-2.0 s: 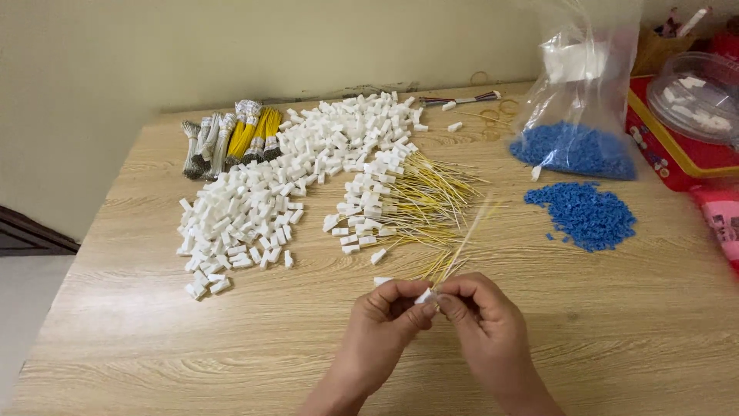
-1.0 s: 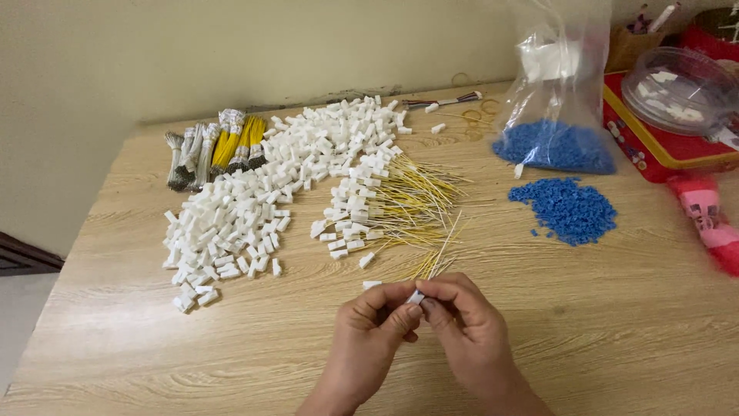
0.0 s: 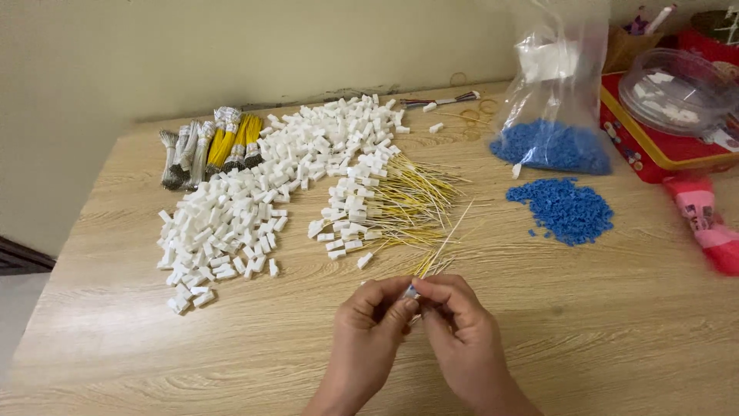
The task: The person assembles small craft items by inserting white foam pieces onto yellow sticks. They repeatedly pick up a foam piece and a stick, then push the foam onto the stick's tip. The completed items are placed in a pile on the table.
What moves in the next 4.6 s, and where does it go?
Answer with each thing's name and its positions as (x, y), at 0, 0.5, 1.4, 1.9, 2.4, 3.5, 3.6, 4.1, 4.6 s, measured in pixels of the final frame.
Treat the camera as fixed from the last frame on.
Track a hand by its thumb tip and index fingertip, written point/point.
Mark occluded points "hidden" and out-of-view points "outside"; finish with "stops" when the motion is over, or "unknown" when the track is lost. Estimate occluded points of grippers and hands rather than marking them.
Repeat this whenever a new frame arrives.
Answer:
white connector with yellow and white wires: (411, 290) (374, 307) hidden hidden hidden hidden hidden hidden hidden
white connector with yellow and white wires: (365, 260) (365, 260) (392, 283) (407, 283) (404, 290) (405, 286) (402, 290) hidden hidden
white connector with yellow and white wires: hidden hidden (370, 240) (370, 240) (370, 240) (370, 240) (370, 240) (370, 240) (380, 259)
left hand: (411, 304)/(413, 286) (382, 317)/(375, 288) (398, 286)/(395, 284) (405, 295)/(402, 289) (407, 300)/(408, 281) (401, 294)/(407, 278) (394, 299)/(397, 285) (357, 257)/(358, 240) (374, 253)/(364, 240)
right hand: (424, 308)/(415, 286) (542, 240)/(552, 237) (425, 288)/(419, 278) (418, 284)/(413, 276) (426, 283)/(418, 274) (420, 299)/(411, 277) (425, 298)/(414, 280) (550, 238)/(561, 232) (535, 238)/(544, 237)

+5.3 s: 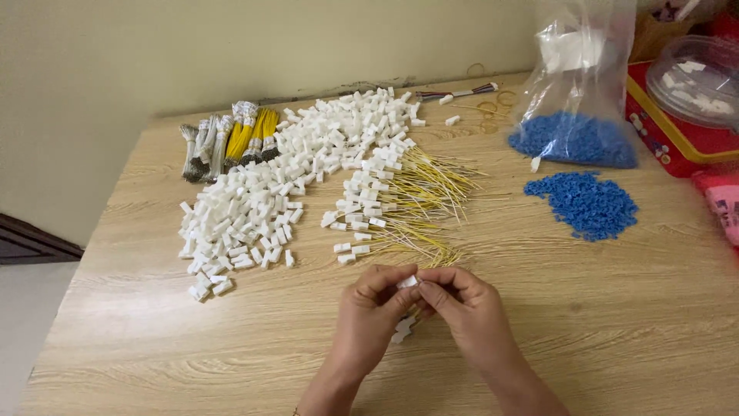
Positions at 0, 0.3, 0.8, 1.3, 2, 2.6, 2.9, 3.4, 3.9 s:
white connector with yellow and white wires: (408, 282) (416, 285) (418, 285) (420, 298) hidden hidden hidden hidden hidden
white connector with yellow and white wires: hidden hidden hidden hidden hidden hidden (389, 247) (416, 289) (423, 296)
left hand: (416, 289)/(415, 271) (418, 294)/(424, 273) (416, 295)/(416, 274) (417, 298)/(420, 283) (373, 250)/(374, 243) (379, 231)/(378, 225) (390, 254)/(387, 243) (424, 295)/(422, 281) (435, 305)/(430, 287)
right hand: (428, 286)/(421, 278) (433, 283)/(426, 276) (428, 296)/(421, 276) (460, 293)/(451, 273) (606, 249)/(610, 236) (582, 251)/(586, 239) (586, 248)/(593, 246) (446, 299)/(448, 290) (440, 296)/(430, 285)

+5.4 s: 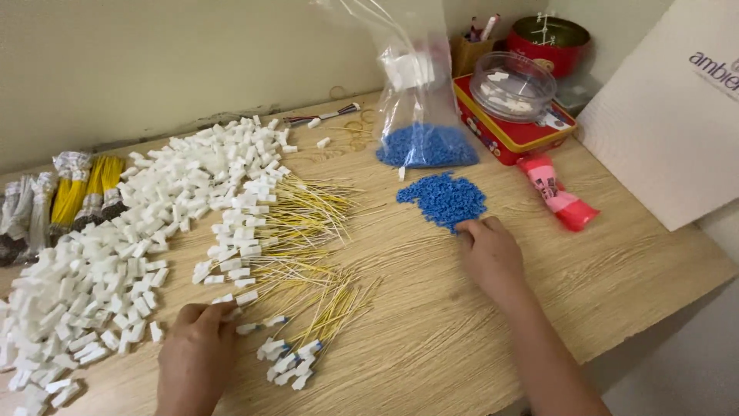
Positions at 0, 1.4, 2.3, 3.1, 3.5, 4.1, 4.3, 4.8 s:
white connector with yellow and white wires: (223, 300) (301, 329) (308, 326) hidden hidden hidden hidden hidden
white connector with yellow and white wires: (246, 298) (246, 298) (246, 298) (246, 298) (242, 301) (268, 308) (299, 316) (305, 317)
left hand: (230, 321)/(229, 308) (310, 338)/(315, 319) (314, 337)/(319, 320) (243, 338)/(241, 312) (241, 315)/(236, 301) (256, 308)/(276, 296) (282, 317)/(304, 309) (304, 326)/(317, 310)
right hand: (465, 236)/(461, 229) (321, 323)/(314, 316) (324, 329)/(314, 316) (451, 246)/(451, 235) (464, 246)/(465, 237) (379, 286)/(377, 273) (318, 315)/(312, 305) (321, 310)/(314, 306)

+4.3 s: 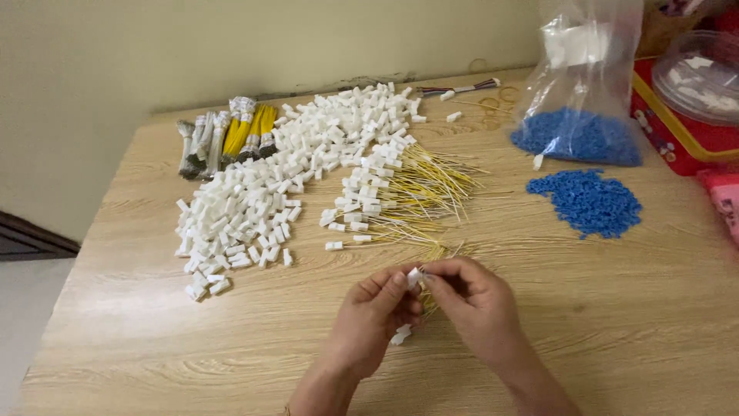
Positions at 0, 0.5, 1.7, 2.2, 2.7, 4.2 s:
white connector with yellow and white wires: (334, 245) (334, 245) (333, 246) (363, 262) (402, 282) (391, 286)
left hand: (400, 276)/(420, 274) (421, 291)/(434, 278) (325, 260)/(322, 242) (342, 267)/(334, 259) (408, 294)/(409, 271) (393, 300)/(388, 275)
right hand: (433, 284)/(428, 272) (438, 279)/(431, 274) (585, 242)/(593, 236) (568, 242)/(574, 238) (460, 286)/(450, 277) (473, 275)/(467, 258)

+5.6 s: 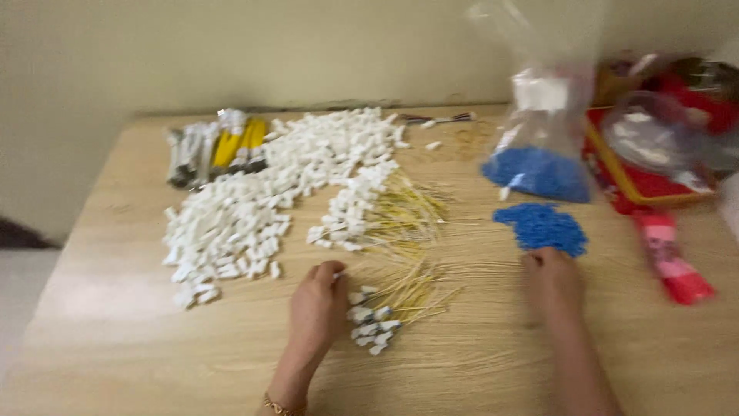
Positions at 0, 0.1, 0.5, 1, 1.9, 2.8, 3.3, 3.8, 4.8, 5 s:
white connector with yellow and white wires: (339, 275) (344, 275) (365, 272) (367, 268) (371, 262) hidden hidden hidden hidden hidden
white connector with yellow and white wires: hidden hidden hidden hidden hidden hidden hidden hidden (332, 254) (348, 257)
left hand: (343, 277)/(339, 267) (352, 279)/(350, 273) (367, 282)/(372, 272) (374, 282)/(378, 269) (375, 274)/(379, 263) (357, 278)/(356, 267) (323, 241)/(319, 224) (343, 237)/(342, 223) (321, 256)/(331, 251) (336, 256)/(351, 251)
right hand: (527, 256)/(534, 257) (526, 258)/(535, 260) (447, 266)/(440, 258) (393, 277)/(388, 272) (391, 271)/(388, 266) (435, 277)/(428, 267) (549, 261)/(554, 256) (530, 265)/(531, 259) (491, 252)/(494, 252) (446, 258)/(437, 249)

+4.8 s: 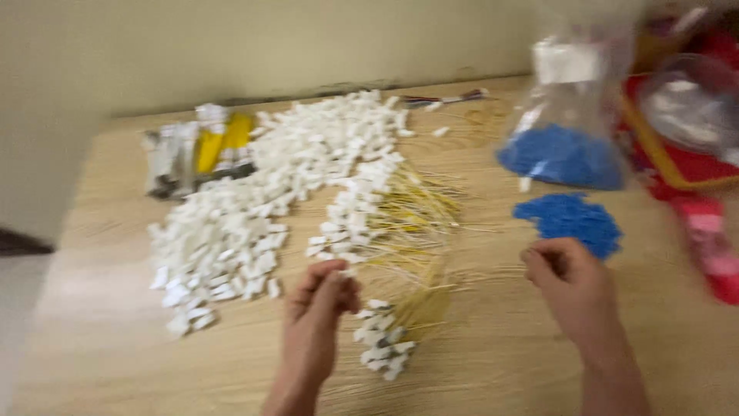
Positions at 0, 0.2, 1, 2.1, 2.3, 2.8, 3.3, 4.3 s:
white connector with yellow and white wires: (346, 273) (365, 276) (403, 290) (402, 301) (391, 323) hidden hidden hidden
white connector with yellow and white wires: hidden hidden hidden hidden hidden hidden (329, 211) (406, 288)
left hand: (335, 277)/(345, 268) (351, 276)/(367, 268) (398, 298)/(408, 287) (400, 301)/(403, 291) (390, 307)/(385, 304) (343, 218)/(346, 205) (329, 216)/(329, 210) (414, 295)/(418, 290)
right hand: (526, 257)/(529, 256) (477, 273)/(466, 263) (412, 291)/(409, 284) (455, 288)/(451, 272) (548, 278)/(554, 261) (554, 282)/(562, 276) (545, 272)/(553, 266) (411, 288)/(406, 277)

